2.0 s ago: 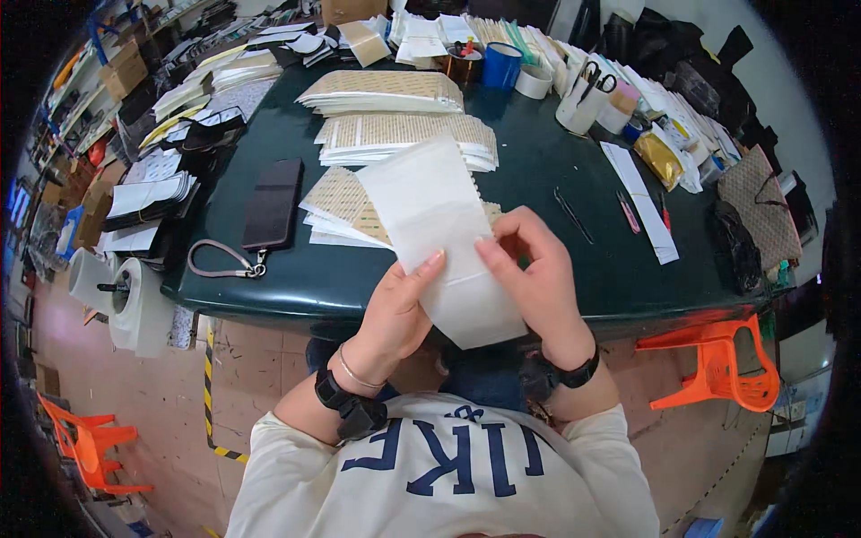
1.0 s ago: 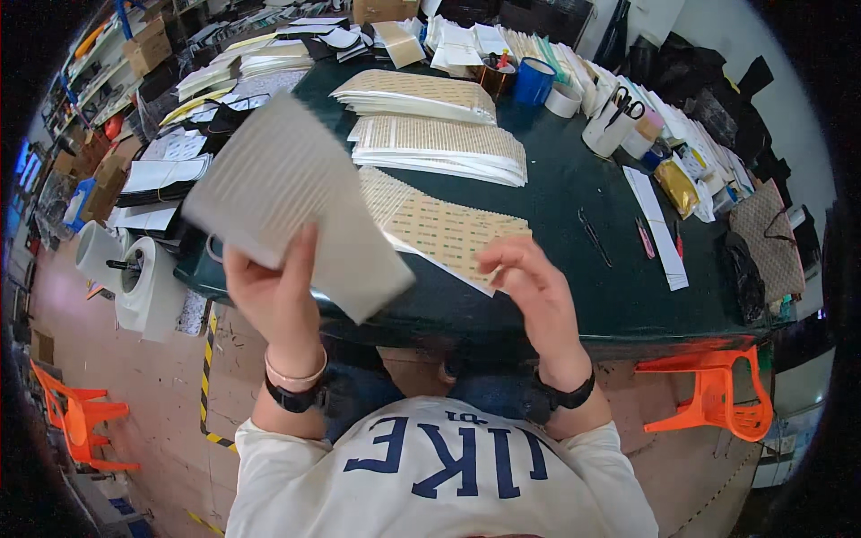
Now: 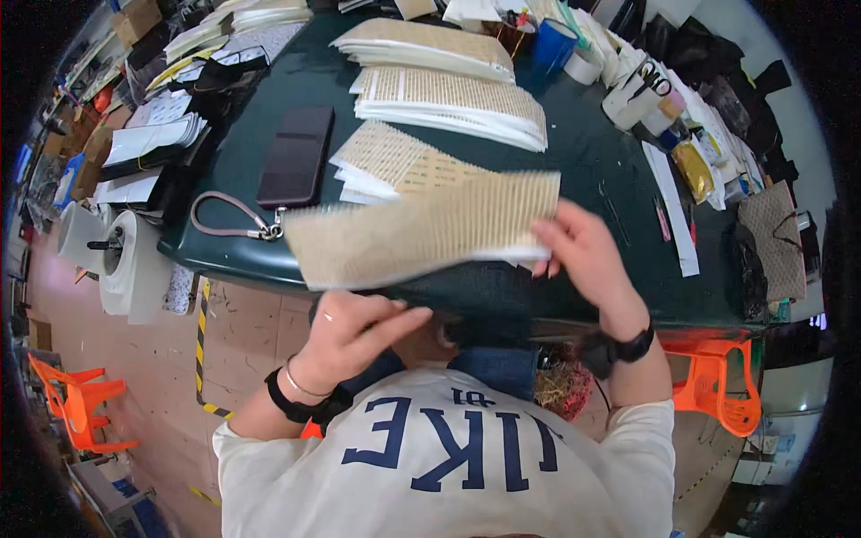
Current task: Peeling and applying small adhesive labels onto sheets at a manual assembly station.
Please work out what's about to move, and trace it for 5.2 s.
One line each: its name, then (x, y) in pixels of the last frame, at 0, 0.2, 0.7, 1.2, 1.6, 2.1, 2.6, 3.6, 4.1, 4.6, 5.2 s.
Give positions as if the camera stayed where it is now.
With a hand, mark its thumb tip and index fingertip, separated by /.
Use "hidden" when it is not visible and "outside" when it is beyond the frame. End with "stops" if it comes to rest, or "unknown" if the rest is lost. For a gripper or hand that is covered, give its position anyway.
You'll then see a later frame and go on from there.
striped adhesive label sheet: (424, 226) (450, 97) stops
striped adhesive label sheet with green print: (428, 167) (428, 167) (428, 167) (428, 224) (436, 219) (445, 220) (455, 212) (446, 227) (437, 238) (435, 238) (432, 233)
tan adhesive waste layer: (451, 172) (451, 172) (451, 172) (451, 172) (482, 213) (481, 211) (486, 203) (472, 219) stops
left hand: (393, 326)/(415, 312) (349, 294)/(369, 276) (373, 233)/(392, 206) (421, 299)/(423, 261) (418, 264)/(413, 254) (417, 256)/(419, 243) (439, 255)/(429, 234) (423, 265)/(421, 253) (422, 276)/(418, 263) (420, 273)/(417, 255) (408, 268)/(408, 257)
right hand: (531, 223)/(521, 221) (537, 126)/(528, 132) (564, 116)/(572, 102) (470, 253)/(472, 248) (448, 273)/(453, 267) (471, 266)/(479, 256) (482, 257)/(499, 247) (472, 268)/(482, 256) (455, 279)/(473, 265) (450, 272)/(461, 258) (457, 272)/(466, 263)

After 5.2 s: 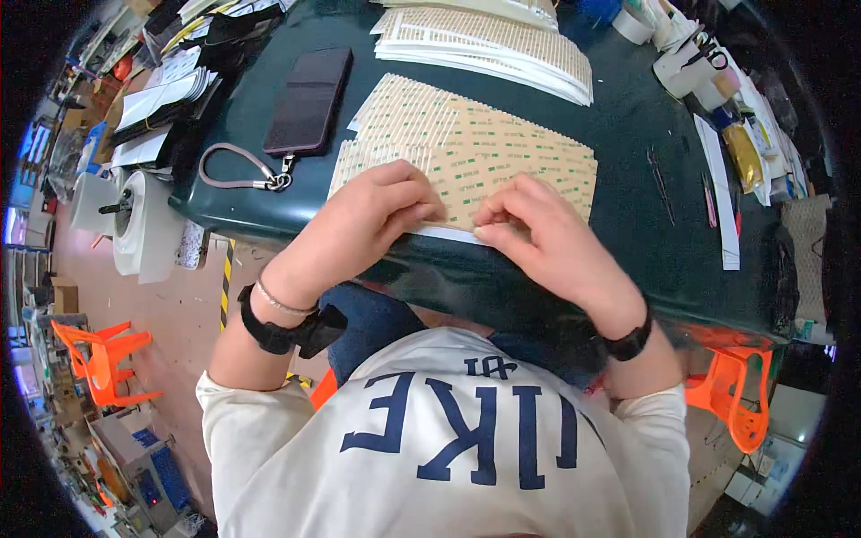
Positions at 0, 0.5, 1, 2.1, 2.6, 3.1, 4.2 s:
striped adhesive label sheet with green print: (457, 186) (431, 192) (430, 194) (440, 195) stops
tan adhesive waste layer: (500, 175) (507, 230) (506, 234) (499, 206) (488, 198) (476, 202) (470, 195)
left hand: (428, 223)/(428, 210) (419, 269)/(436, 238) (438, 283)/(452, 248) (447, 280)/(458, 244) (460, 293)/(477, 257) (456, 291)/(470, 252) (471, 302)/(488, 258)
right hand: (483, 232)/(493, 222) (442, 222)/(443, 211) (441, 216)/(441, 211) (468, 230)/(474, 220) (464, 226)/(468, 216) (477, 227)/(482, 217) (490, 226)/(494, 215)

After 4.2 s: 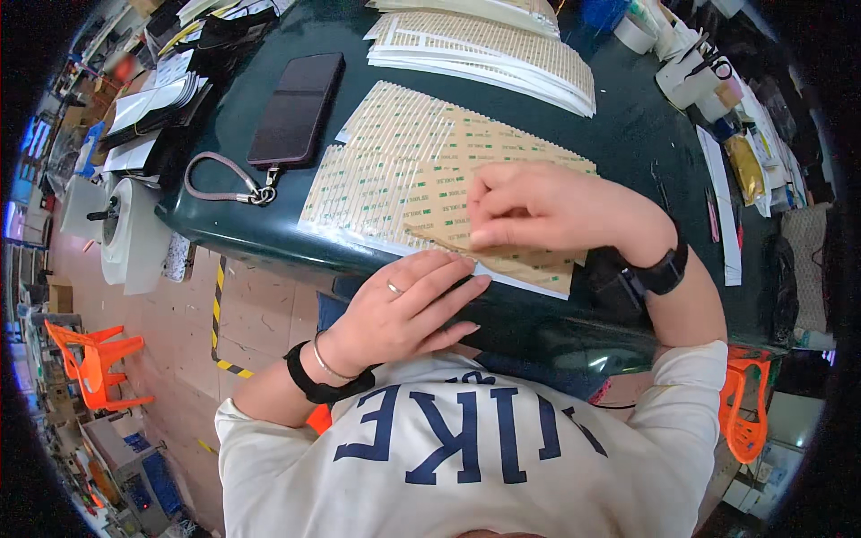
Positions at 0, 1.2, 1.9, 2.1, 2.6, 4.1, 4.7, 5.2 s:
tan adhesive waste layer: (464, 213) (461, 207) (472, 215) (470, 216) (474, 213) (481, 218) (487, 217) (489, 210)
left hand: (464, 324)/(483, 280) (473, 326)/(495, 287) (478, 319)/(508, 292) (478, 322)/(509, 295) (478, 325)/(509, 294) (488, 325)/(525, 300) stops
right hand: (485, 246)/(490, 234) (477, 242)/(482, 232) (500, 265)/(506, 256) (498, 265)/(504, 255) (503, 260)/(509, 249) (514, 274)/(523, 264) (514, 265)/(523, 258) (524, 255)/(531, 248)

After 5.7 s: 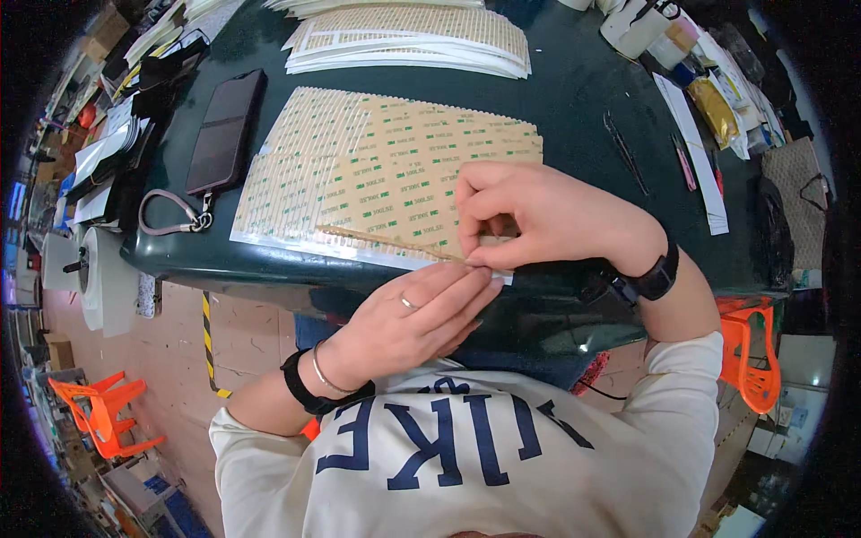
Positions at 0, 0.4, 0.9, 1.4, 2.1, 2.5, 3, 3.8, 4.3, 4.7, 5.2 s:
striped adhesive label sheet with green print: (374, 207) (375, 210) (376, 209) (375, 209) (377, 210) (377, 209) (379, 216) (375, 220) (375, 226) (373, 227) (377, 241)
tan adhesive waste layer: (417, 206) (416, 206) (420, 209) (421, 205) (422, 209) (424, 205) (434, 199) (444, 173) (437, 214) (436, 216) (441, 187)
left hand: (463, 320)/(495, 288) (463, 321)/(493, 285) (462, 322)/(491, 283) (469, 323)/(502, 285) (472, 320)/(503, 277) (474, 319)/(504, 273) (483, 332)/(514, 280) (439, 323)/(453, 277) (417, 308)/(441, 280) (421, 305)/(442, 278) (417, 328)/(440, 286)
right hand: (483, 258)/(483, 249) (483, 250)/(485, 241) (504, 260)/(503, 249) (501, 251)/(502, 241) (510, 263)/(510, 249) (508, 250)/(508, 240) (497, 127)/(499, 127) (419, 131)/(427, 122) (407, 230)/(423, 215) (402, 233)/(415, 216) (414, 144)/(424, 139)

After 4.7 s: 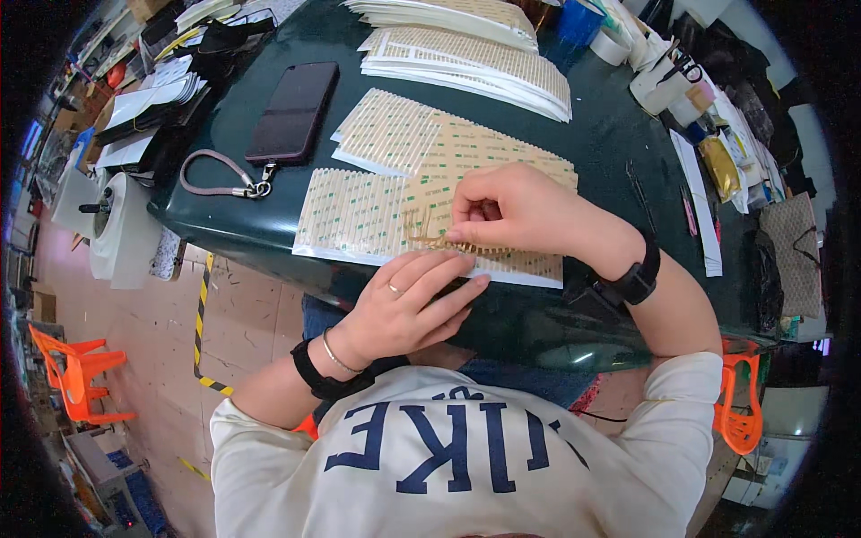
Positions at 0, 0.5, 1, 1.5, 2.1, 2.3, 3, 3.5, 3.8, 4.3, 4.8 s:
striped adhesive label sheet with green print: (425, 229) (431, 240) (435, 236) (442, 235) (453, 217) (454, 220) (447, 217) (441, 223) (446, 222) (435, 222) (412, 217)
tan adhesive waste layer: (482, 229) (486, 205) (487, 201) (526, 185) (769, 308) hidden hidden hidden hidden hidden hidden
black metal tweezers: (640, 195) (640, 195) (640, 195) (640, 195) (640, 195) (640, 195) (640, 195) (640, 195) (640, 195) (626, 181) (457, 229)
left hand: (455, 308)/(484, 282) (452, 327)/(486, 287) (450, 371)/(538, 295) (492, 364)/(576, 297) (490, 337)/(572, 295) (462, 328)/(513, 282) (413, 297)/(425, 251) (479, 310)/(469, 215) (471, 307)/(472, 214) (404, 311)/(409, 255) (406, 311)/(417, 257)
right hand: (454, 237)/(466, 225) (475, 162)/(481, 160) (484, 150)/(490, 145) (530, 118)/(526, 126) (784, 335)/(791, 325) (706, 416)/(708, 417) (587, 394)/(587, 394) (607, 400)/(606, 404) (657, 389)/(656, 399) (625, 183)/(627, 170) (471, 236)/(448, 219)

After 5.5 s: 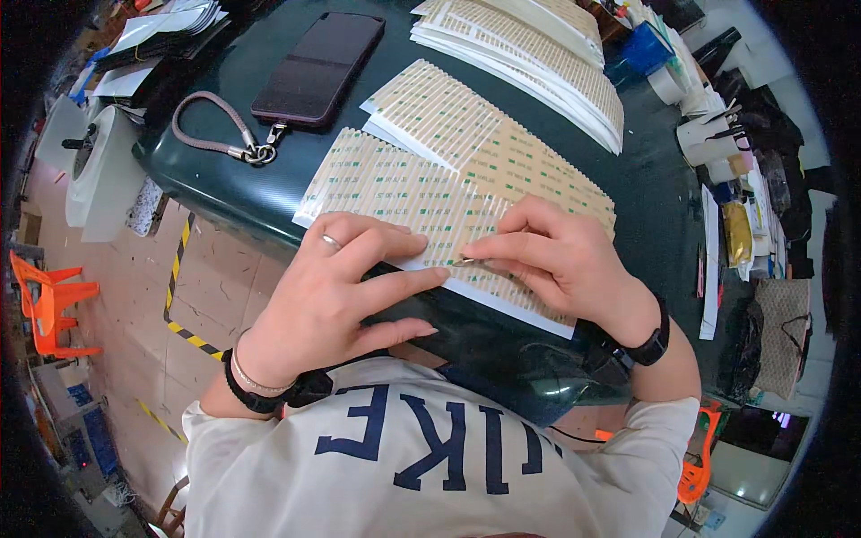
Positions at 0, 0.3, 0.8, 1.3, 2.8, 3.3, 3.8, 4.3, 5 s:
striped adhesive label sheet: (525, 65) (525, 65) (525, 65) (525, 65) (525, 65) (525, 65) (544, 87) (532, 84) hidden
striped adhesive label sheet with green print: (433, 222) (438, 224) (456, 229) (491, 267) (609, 33) (660, 19) hidden (558, 56) (560, 57)
adhesive label sheet with tan green-printed patch: (491, 145) (491, 145) (491, 145) (491, 145) (491, 145) (491, 145) (491, 145) (504, 150) (482, 179)
black metal tweezers: (487, 260) (516, 208) hidden hidden hidden hidden (645, 137) (622, 229) (679, 240)
left hand: (413, 328)/(440, 277) (423, 335)/(447, 275) (426, 332)/(448, 267) (334, 280)/(364, 234) outside outside unknown
right hand: (502, 269)/(475, 252) (519, 212)/(503, 191) (756, 199)/(759, 179) (579, 415)/(580, 420) (553, 412)/(553, 420) (715, 326)/(713, 313) (605, 129)/(612, 136) (595, 229)/(587, 212) (647, 258)/(650, 244)

